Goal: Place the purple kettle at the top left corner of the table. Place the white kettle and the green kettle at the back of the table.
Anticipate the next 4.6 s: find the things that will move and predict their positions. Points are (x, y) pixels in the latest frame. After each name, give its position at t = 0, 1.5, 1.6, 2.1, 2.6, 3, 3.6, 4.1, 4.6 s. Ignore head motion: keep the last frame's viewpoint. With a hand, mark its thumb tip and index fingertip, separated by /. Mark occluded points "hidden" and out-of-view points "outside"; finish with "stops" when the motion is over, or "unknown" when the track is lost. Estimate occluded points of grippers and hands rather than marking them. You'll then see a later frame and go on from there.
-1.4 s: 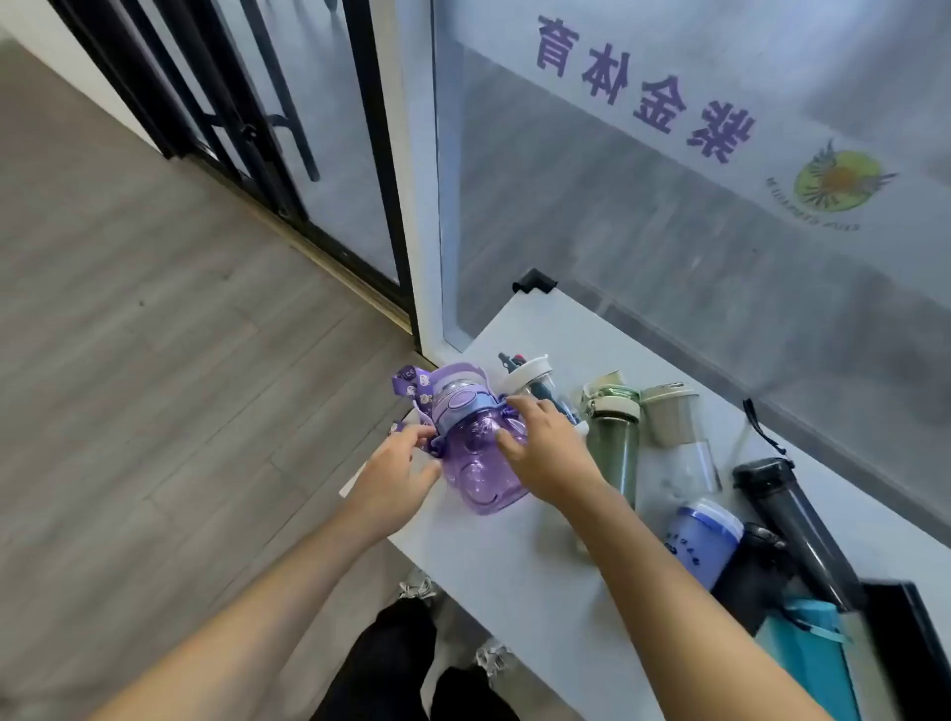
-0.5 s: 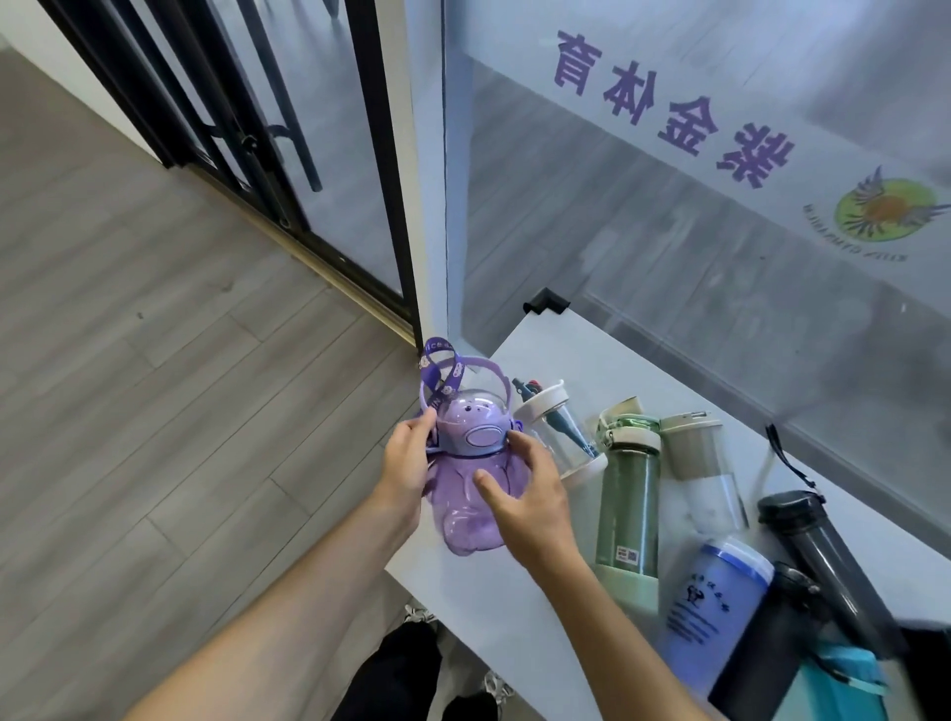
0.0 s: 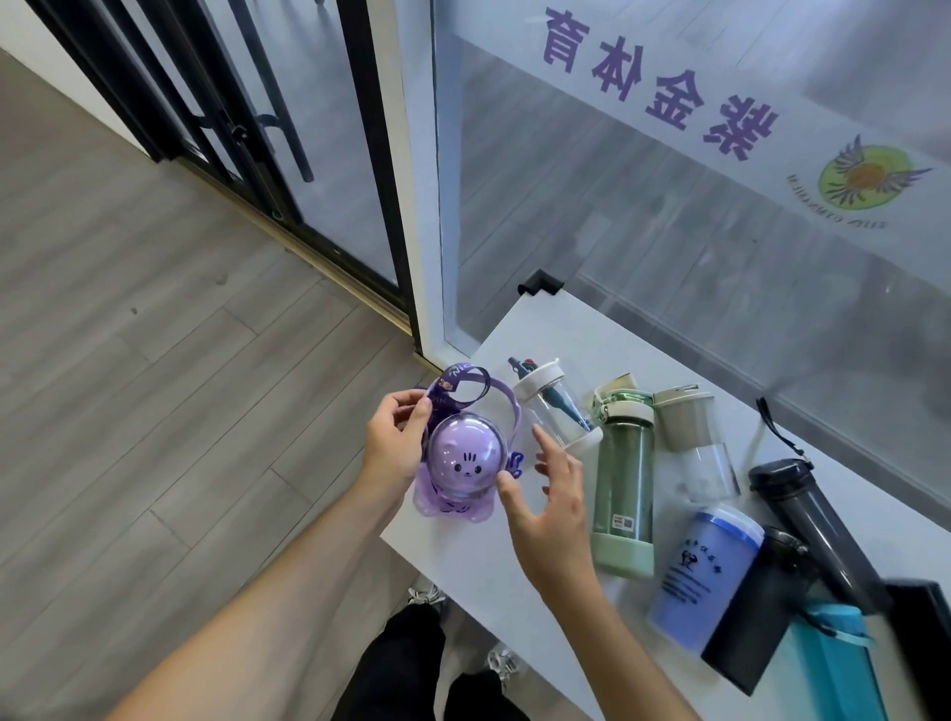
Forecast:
purple bear-shaped kettle: (461, 464) (491, 311) (517, 291) (578, 301) (578, 294) (578, 298) stops
clear cup with off-white lid and sleeve: (695, 443) (695, 443) (695, 443) (695, 443) (695, 443) (695, 443) (695, 443) (695, 443) (679, 407)
left hand: (425, 402)/(428, 399) (493, 294)/(476, 263) (520, 280)/(507, 243) (572, 275)/(579, 247) (581, 259)/(591, 245) (586, 259)/(578, 254) (557, 360)/(557, 341) (630, 463)/(643, 413) (658, 470)/(658, 398)
right hand: (504, 476)/(535, 429) (511, 324)/(540, 297) (542, 302)/(568, 280) (605, 296)/(629, 283) (611, 291)/(636, 283) (609, 294)/(637, 286) (636, 375)/(654, 351) (683, 457)/(694, 431) (674, 401)/(711, 377)

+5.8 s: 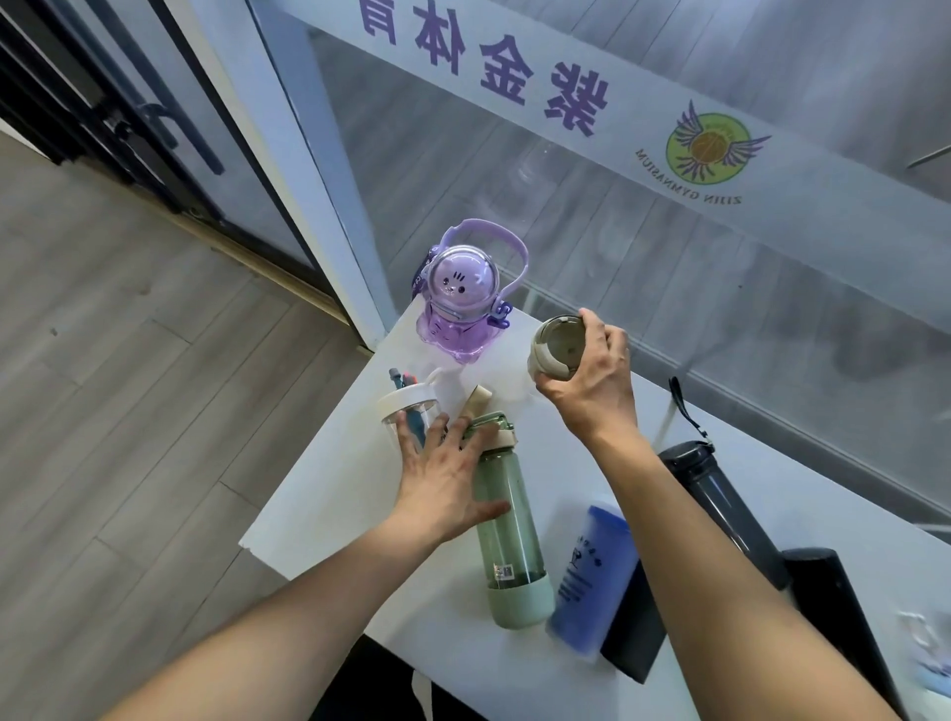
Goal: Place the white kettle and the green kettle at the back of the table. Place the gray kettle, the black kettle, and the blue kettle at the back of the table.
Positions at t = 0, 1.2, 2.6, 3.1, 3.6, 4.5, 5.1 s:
green translucent bottle: (508, 523) (507, 524) (671, 397) (660, 402) (669, 403) (676, 404) (676, 404)
dark gray bottle with wrist strap: (725, 513) (725, 513) (725, 513) (725, 513) (725, 513) (725, 513) (695, 470)
left hand: (513, 502)/(492, 421) (421, 505)/(429, 459) (548, 408)/(584, 352) (543, 414)/(584, 354) (545, 415)/(584, 355) (609, 543)/(623, 499) (654, 640)/(683, 570)
right hand: (536, 375)/(582, 312) (456, 448)/(498, 426) (657, 397)/(728, 357) (648, 408)/(715, 360) (661, 410)/(727, 352) (731, 492)/(780, 446) (669, 478)/(705, 445)

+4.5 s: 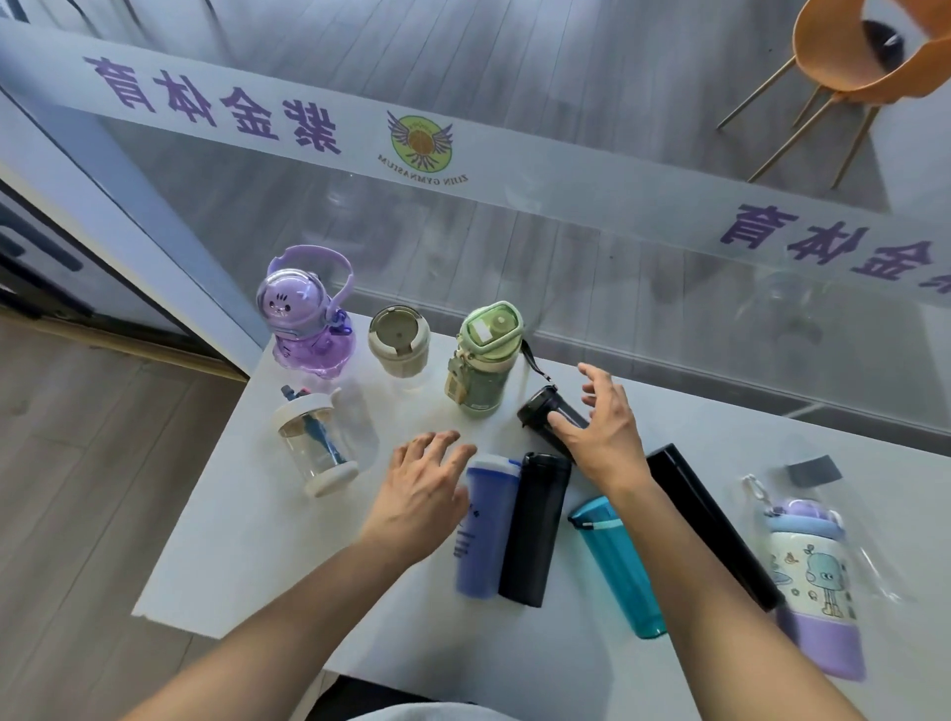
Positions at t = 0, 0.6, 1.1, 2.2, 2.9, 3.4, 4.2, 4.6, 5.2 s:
dark gray bottle with wrist strap: (553, 416) (558, 411) (609, 386) (574, 381) stops
tall glossy black thermos: (713, 526) (713, 526) (713, 526) (713, 526) (713, 526) (713, 526) (684, 545) (711, 457) (672, 400)
left hand: (463, 488)/(470, 448) (532, 562)/(543, 495) (525, 526)/(535, 479) (506, 365)/(515, 293) (506, 382)/(517, 312) (558, 518)/(564, 472) (554, 568)/(566, 495) stops
right hand: (552, 414)/(580, 365) (524, 424)/(550, 387) (575, 382)/(612, 331) (558, 391)/(592, 344) (594, 401)/(640, 350) (671, 479)/(689, 448) (633, 496)/(655, 468) (684, 426)/(730, 396) (661, 403)/(711, 367)

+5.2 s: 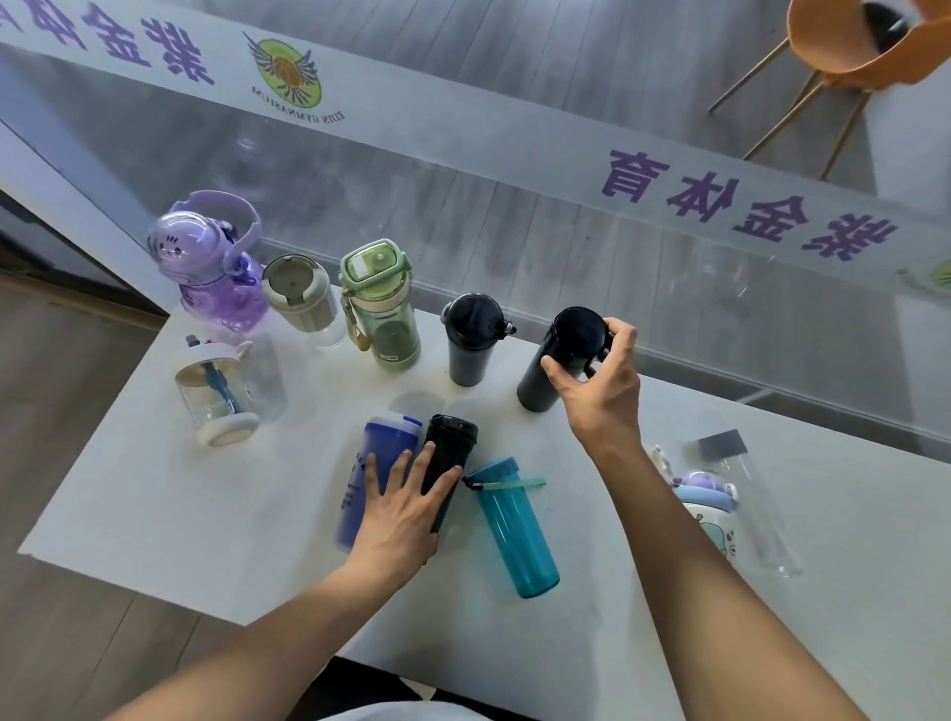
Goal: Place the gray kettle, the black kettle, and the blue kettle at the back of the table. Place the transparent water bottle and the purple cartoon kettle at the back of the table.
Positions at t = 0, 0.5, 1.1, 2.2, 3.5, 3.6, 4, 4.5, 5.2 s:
teal blue bottle: (516, 526) (516, 526) (522, 520) (632, 399) (652, 401) stops
transparent bottle with gray cap: (749, 501) (749, 501) (749, 501) (749, 501) (758, 499) (757, 498) (748, 490) (728, 482) (725, 426)
purple and white cartoon kettle: (706, 523) (706, 523) (706, 523) (706, 523) (706, 523) (711, 557) (699, 556) (617, 586) (596, 582)
left hand: (433, 527)/(454, 459) (434, 516)/(452, 455) (426, 523)/(444, 473) (502, 502)/(512, 458) (690, 560)/(694, 509) (724, 565)/(727, 507) (738, 586)/(750, 499) (638, 627)/(669, 539) (612, 624)/(643, 538)
right hand: (544, 362)/(597, 328) (536, 404)/(591, 369) (491, 481)/(527, 440) (619, 415)/(663, 364) (753, 539)/(770, 514) (770, 535)/(782, 510) (764, 505)/(779, 480) (719, 491)/(736, 472) (697, 442)/(730, 409)

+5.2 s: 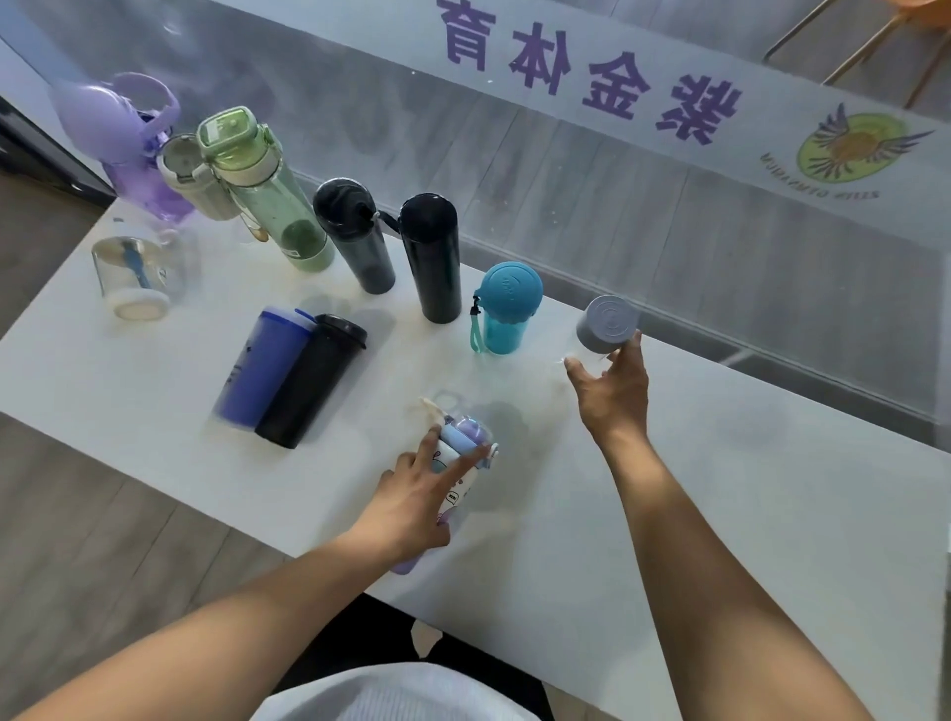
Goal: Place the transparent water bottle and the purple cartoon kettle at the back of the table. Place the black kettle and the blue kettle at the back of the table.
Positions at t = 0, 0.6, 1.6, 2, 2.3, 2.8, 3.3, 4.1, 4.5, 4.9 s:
purple and white cartoon kettle: (449, 483) (452, 482) (552, 472) (623, 419) (655, 378) (662, 371) (664, 364) (674, 375) stops
left hand: (446, 517)/(486, 440) (446, 515)/(482, 439) (524, 526)/(551, 437) (562, 368)/(599, 309) (558, 360)/(606, 310) (564, 373)/(603, 312) (563, 380)/(586, 329) (278, 398)/(289, 367) (268, 347)/(265, 298) (294, 338)/(286, 297)
right hand: (566, 357)/(611, 329) (561, 360)/(613, 332) (554, 473)/(601, 443) (624, 425)/(678, 389) (651, 388)/(705, 347) (662, 380)/(718, 339) (683, 357)/(709, 325) (356, 381)/(369, 346) (313, 342)/(347, 320) (308, 326)/(356, 337)

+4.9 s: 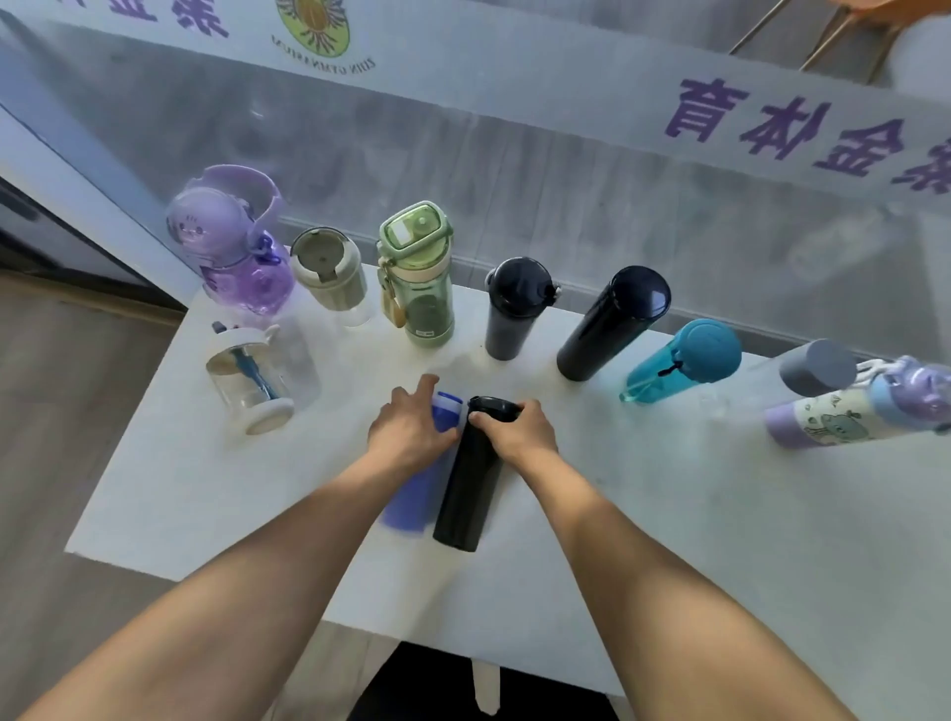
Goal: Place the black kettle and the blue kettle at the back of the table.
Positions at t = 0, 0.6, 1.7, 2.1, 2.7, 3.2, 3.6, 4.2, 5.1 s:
matte black flip-lid flask: (474, 473) (622, 483) outside outside outside outside stops
periwinkle blue printed bottle: (421, 465) (535, 446) (896, 524) (910, 527) (916, 533) outside outside outside outside
left hand: (463, 427)/(434, 381) (553, 472)/(548, 378) (911, 570)/(923, 482) (914, 567)/(927, 484) (909, 570)/(924, 485) outside outside outside outside
right hand: (473, 411)/(510, 411) (619, 459)/(673, 433) outside outside outside (947, 609)/outside outside outside outside

